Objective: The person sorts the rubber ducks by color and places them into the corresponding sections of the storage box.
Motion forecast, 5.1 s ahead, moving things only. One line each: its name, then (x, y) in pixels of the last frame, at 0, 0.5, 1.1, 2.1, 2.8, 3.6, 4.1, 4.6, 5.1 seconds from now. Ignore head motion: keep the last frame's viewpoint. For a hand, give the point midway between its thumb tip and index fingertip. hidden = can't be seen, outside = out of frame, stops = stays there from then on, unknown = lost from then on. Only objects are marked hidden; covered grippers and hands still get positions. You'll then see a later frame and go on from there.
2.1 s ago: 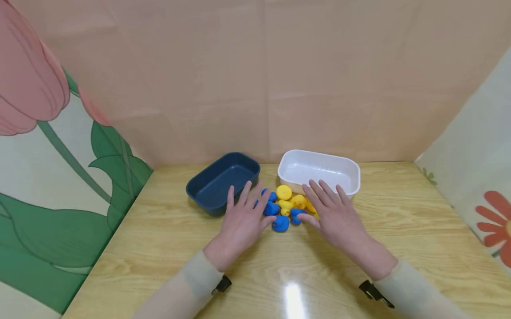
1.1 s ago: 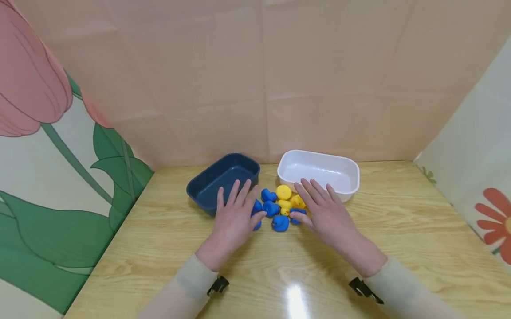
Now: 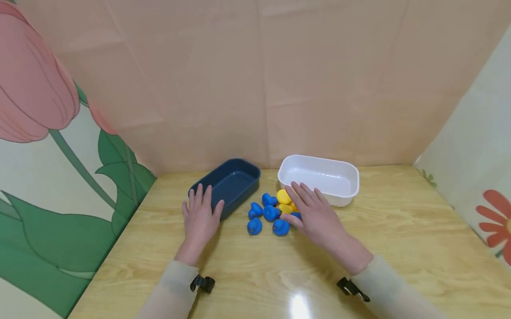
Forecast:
dark blue plastic bin: (225, 188) (225, 188) (229, 186) (237, 183) (239, 181) (242, 180) stops

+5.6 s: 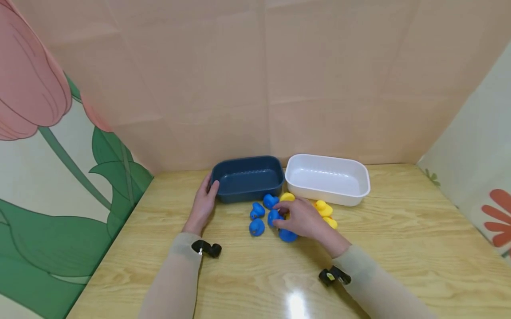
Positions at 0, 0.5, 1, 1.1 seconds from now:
blue rubber duck: (275, 218) (272, 204) (269, 183) (270, 179)
right hand: (283, 216) (281, 203) (279, 182) (279, 177)

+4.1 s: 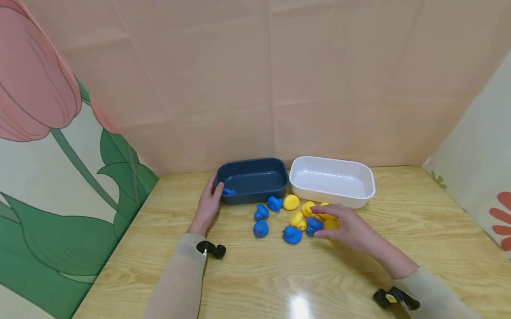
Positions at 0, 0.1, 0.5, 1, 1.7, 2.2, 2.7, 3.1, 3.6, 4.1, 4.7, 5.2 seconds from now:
blue rubber duck: (315, 227) (315, 227) (315, 227) (315, 227) (314, 227) (314, 220) (306, 203) (295, 192) (279, 183) (265, 179) (267, 188) (267, 188)
right hand: (322, 221) (322, 223) (322, 226) (322, 225) (321, 224) (322, 218) (315, 201) (303, 190) (287, 181) (275, 176) stops

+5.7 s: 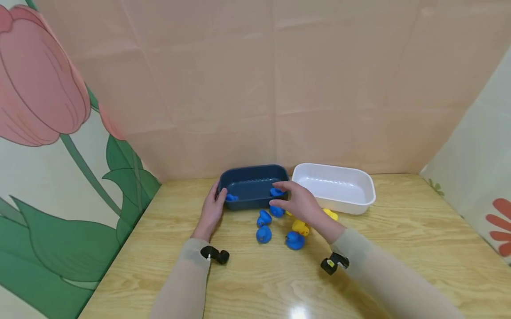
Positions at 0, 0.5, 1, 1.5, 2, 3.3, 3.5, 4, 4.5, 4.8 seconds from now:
blue rubber duck: (276, 211) (276, 211) (276, 211) (276, 211) (276, 211) (276, 214) (277, 214) (277, 214) (274, 202) (273, 195)

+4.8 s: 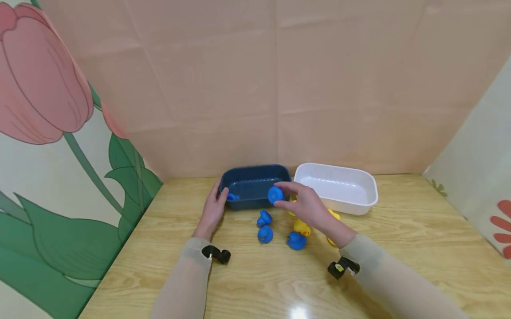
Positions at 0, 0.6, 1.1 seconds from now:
blue rubber duck: (275, 195) (275, 184) (275, 175)
right hand: (283, 195) (283, 183) (284, 175)

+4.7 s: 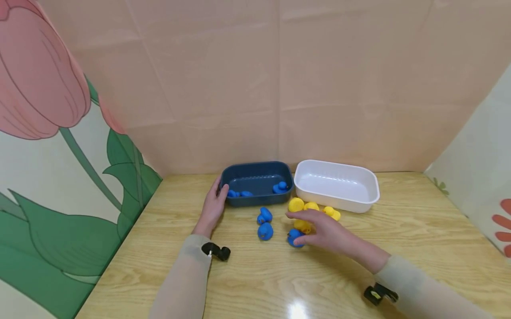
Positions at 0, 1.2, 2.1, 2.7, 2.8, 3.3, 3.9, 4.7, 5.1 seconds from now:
blue rubber duck: (295, 237) (295, 237) (290, 217) (280, 195) (279, 192) (273, 182) (270, 179) (261, 190) (261, 190)
right hand: (299, 228) (299, 237) (296, 218) (286, 193) (284, 189) (279, 179) (275, 176) (276, 177) (276, 182)

